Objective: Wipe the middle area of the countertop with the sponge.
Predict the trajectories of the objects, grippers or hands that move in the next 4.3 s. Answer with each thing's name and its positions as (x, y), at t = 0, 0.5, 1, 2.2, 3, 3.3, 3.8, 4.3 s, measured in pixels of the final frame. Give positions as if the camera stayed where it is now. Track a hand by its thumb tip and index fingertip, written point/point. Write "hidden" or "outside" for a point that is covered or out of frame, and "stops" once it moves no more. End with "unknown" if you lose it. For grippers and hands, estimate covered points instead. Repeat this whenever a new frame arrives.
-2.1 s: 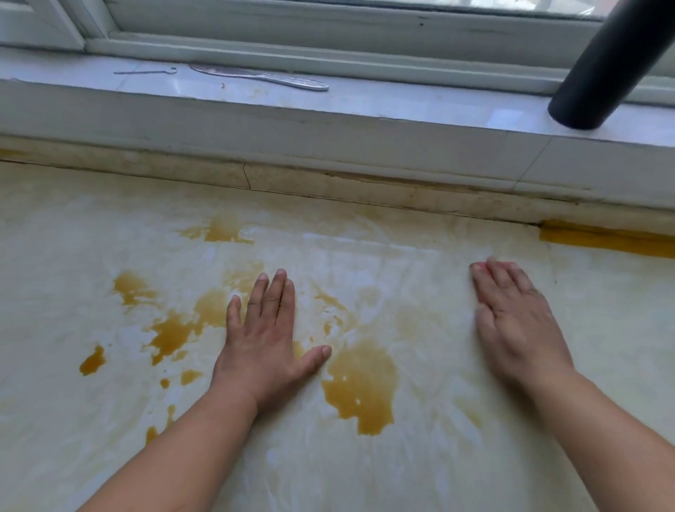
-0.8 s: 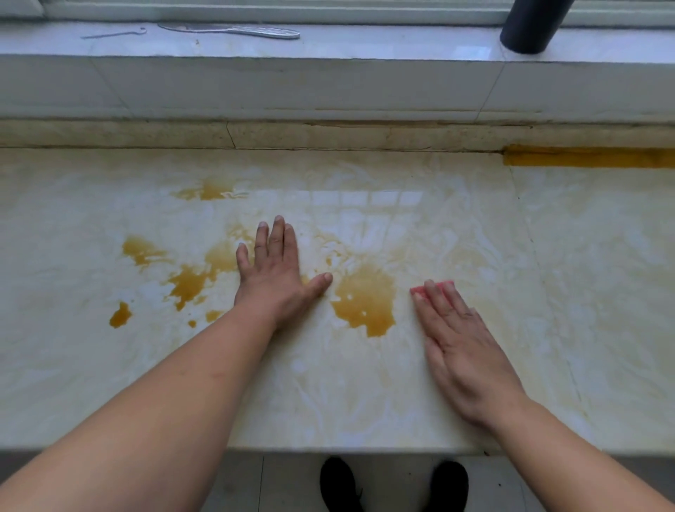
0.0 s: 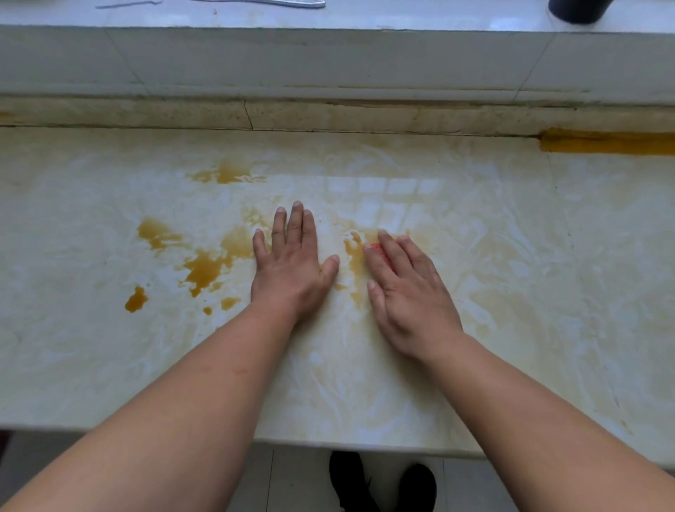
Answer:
pink sponge: (380, 248) (444, 247) (454, 231) (397, 256) (420, 232) (303, 241) (288, 299) (409, 234)
left hand: (334, 252)/(304, 209) (332, 252)/(302, 207) (331, 253)/(303, 208) (289, 275)/(261, 222) (282, 269)/(259, 222) (271, 263)/(249, 222) (263, 262)/(250, 221) (262, 262)/(249, 221)
right hand: (370, 282)/(370, 243) (428, 281)/(436, 236) (442, 259)/(451, 221) (381, 296)/(382, 252) (409, 261)/(417, 224) (293, 281)/(288, 236) (277, 365)/(259, 310) (387, 265)/(404, 221)

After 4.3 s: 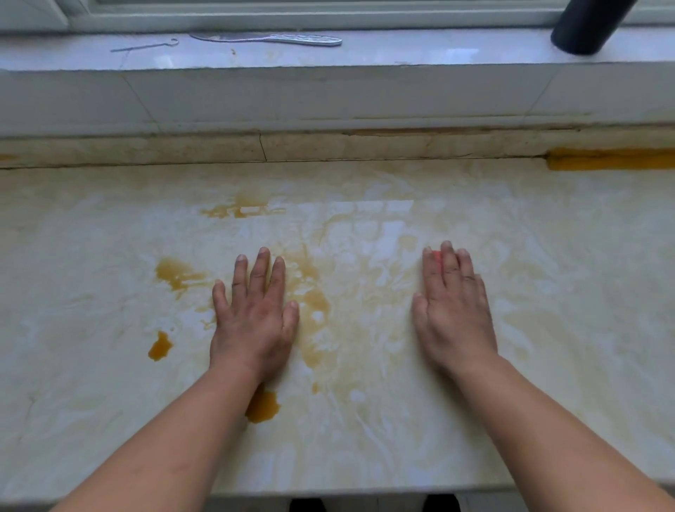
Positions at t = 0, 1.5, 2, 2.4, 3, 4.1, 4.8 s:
pink sponge: (439, 260) (411, 236) (515, 244) (414, 293) (284, 233) (399, 207) (182, 206)
left hand: (290, 298)/(274, 255) (290, 299)/(274, 254) (293, 299)/(274, 254) (286, 298)/(270, 253) (213, 302)/(187, 252) (213, 302)/(186, 251) (220, 312)/(203, 272)
right hand: (421, 292)/(431, 247) (374, 262)/(390, 223) (483, 257)/(507, 237) (407, 328)/(405, 290) (273, 255)/(281, 220) (382, 232)/(394, 211) (188, 230)/(170, 209)

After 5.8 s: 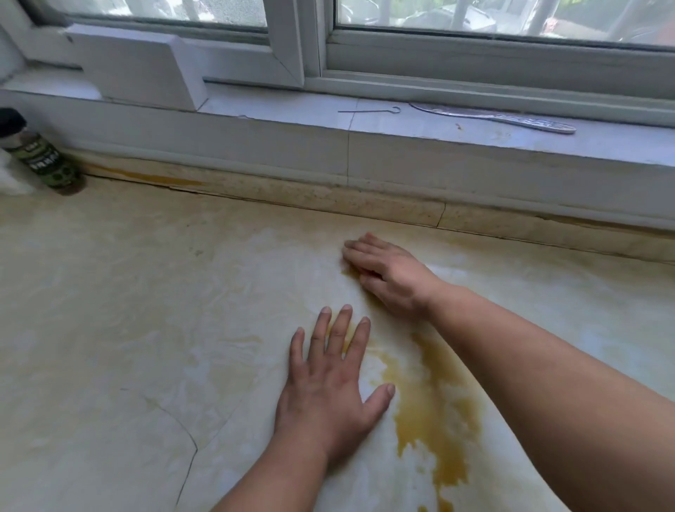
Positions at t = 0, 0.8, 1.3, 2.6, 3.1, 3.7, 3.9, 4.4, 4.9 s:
pink sponge: (361, 247) (621, 387) (604, 398) (516, 289) (616, 335) (524, 316) (617, 320) (468, 300) (596, 362)
left hand: (389, 381)/(362, 317) (387, 382)/(350, 311) (376, 374)/(351, 311) (368, 374)/(349, 315) (361, 379)/(345, 320) stops
right hand: (361, 276)/(347, 249) (598, 423)/(603, 375) (589, 452)/(580, 390) (483, 319)/(497, 276) (599, 365)/(603, 320) (518, 354)/(508, 308) (600, 349)/(609, 304) (452, 341)/(449, 291) (581, 408)/(573, 344)

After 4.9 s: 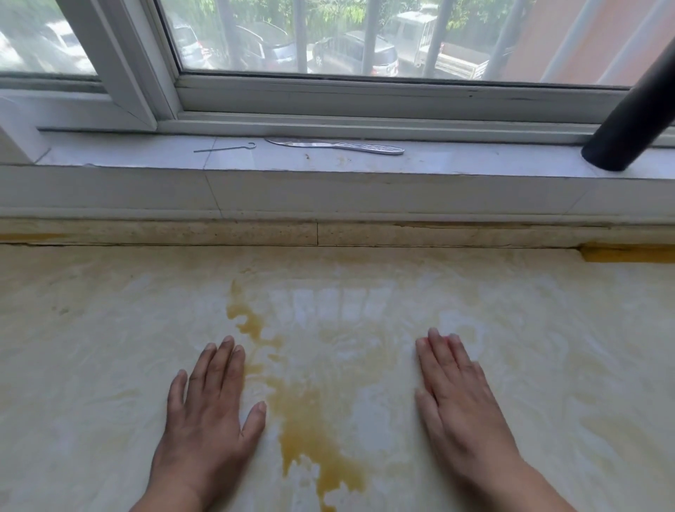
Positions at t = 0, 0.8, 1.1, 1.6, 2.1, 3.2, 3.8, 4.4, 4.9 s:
pink sponge: (439, 344) (531, 385) (490, 475) outside (390, 368) (398, 344) (260, 266) (451, 369) (334, 473)
left hand: (255, 404)/(235, 350) (255, 402)/(235, 349) (259, 398)/(236, 339) (259, 400)/(236, 342) (257, 399)/(235, 341) (252, 398)/(233, 340) (261, 407)/(236, 354) (263, 402)/(229, 342) (211, 440)/(193, 367)
right hand: (429, 387)/(425, 332) (511, 437)/(505, 388) outside/(464, 489) outside (388, 409)/(371, 364) (397, 392)/(386, 343) (249, 300)/(241, 267) (446, 409)/(429, 367) outside/(304, 475)

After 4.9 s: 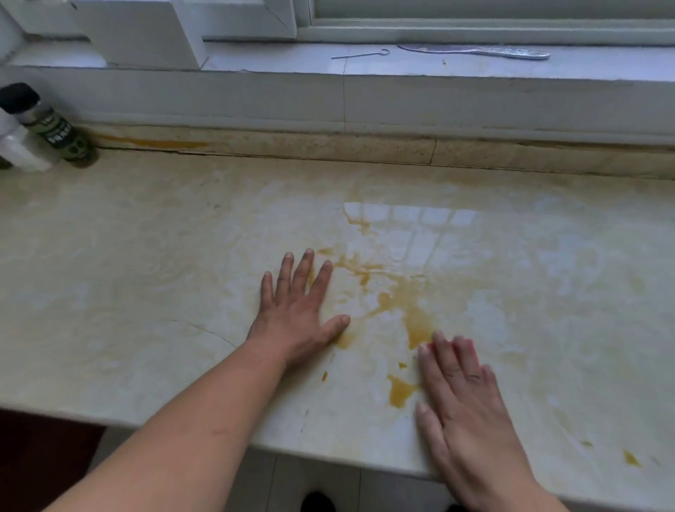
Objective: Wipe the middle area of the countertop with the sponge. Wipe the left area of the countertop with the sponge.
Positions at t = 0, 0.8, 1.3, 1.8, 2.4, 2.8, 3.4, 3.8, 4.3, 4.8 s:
pink sponge: (456, 349) (459, 243) (352, 221) (549, 284) (410, 237) (651, 235) (479, 226) (632, 388) (347, 326) (307, 255)
left hand: (347, 313)/(325, 258) (345, 314)/(324, 257) (331, 309)/(309, 257) (335, 307)/(308, 255) (336, 307)/(311, 255) (334, 311)/(310, 261) (335, 308)/(309, 256) (329, 301)/(311, 255) (269, 314)/(259, 267) (266, 312)/(258, 266)
right hand: (423, 407)/(426, 349) (447, 278)/(442, 241) (349, 254)/(334, 222) (536, 325)/(527, 282) (404, 271)/(390, 232) (616, 247)/(634, 227) (467, 259)/(460, 223) (582, 416)/(609, 381) (313, 369)/(327, 316) (287, 294)/(287, 250)

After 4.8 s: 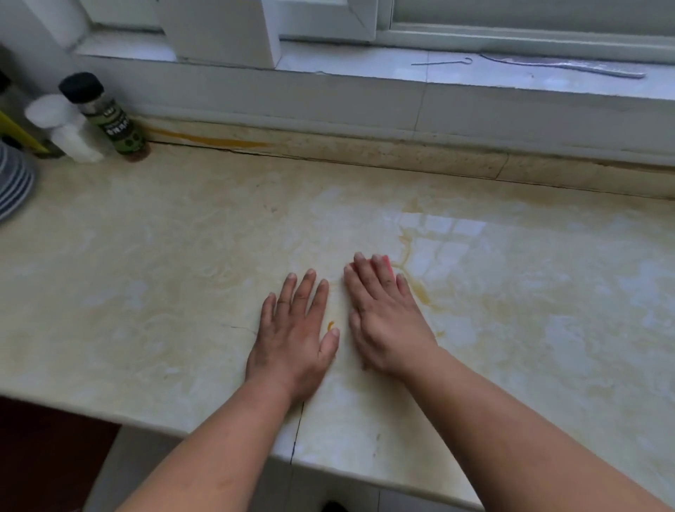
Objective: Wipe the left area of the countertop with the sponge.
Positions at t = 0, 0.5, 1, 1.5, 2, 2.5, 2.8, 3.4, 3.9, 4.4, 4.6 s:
pink sponge: (378, 268) (441, 316) (424, 260) (416, 182) (365, 296) (564, 350) (369, 345) (499, 378) (579, 433) (407, 385) (367, 359)
left hand: (334, 326)/(321, 275) (334, 328)/(321, 276) (332, 329)/(320, 280) (333, 333)/(320, 285) (324, 333)/(310, 282) (326, 328)/(310, 275) (317, 330)/(310, 278) (318, 328)/(310, 278) (317, 328)/(309, 278) (317, 327)/(312, 274) (290, 340)/(274, 284)
right hand: (355, 307)/(355, 261) (419, 366)/(411, 318) (410, 304)/(402, 260) (397, 210)/(398, 185) (364, 349)/(337, 310) (529, 391)/(542, 348) (344, 398)/(347, 341) (450, 419)/(476, 363) (554, 492)/(559, 426) (398, 472)/(387, 398) (355, 439)/(343, 368)

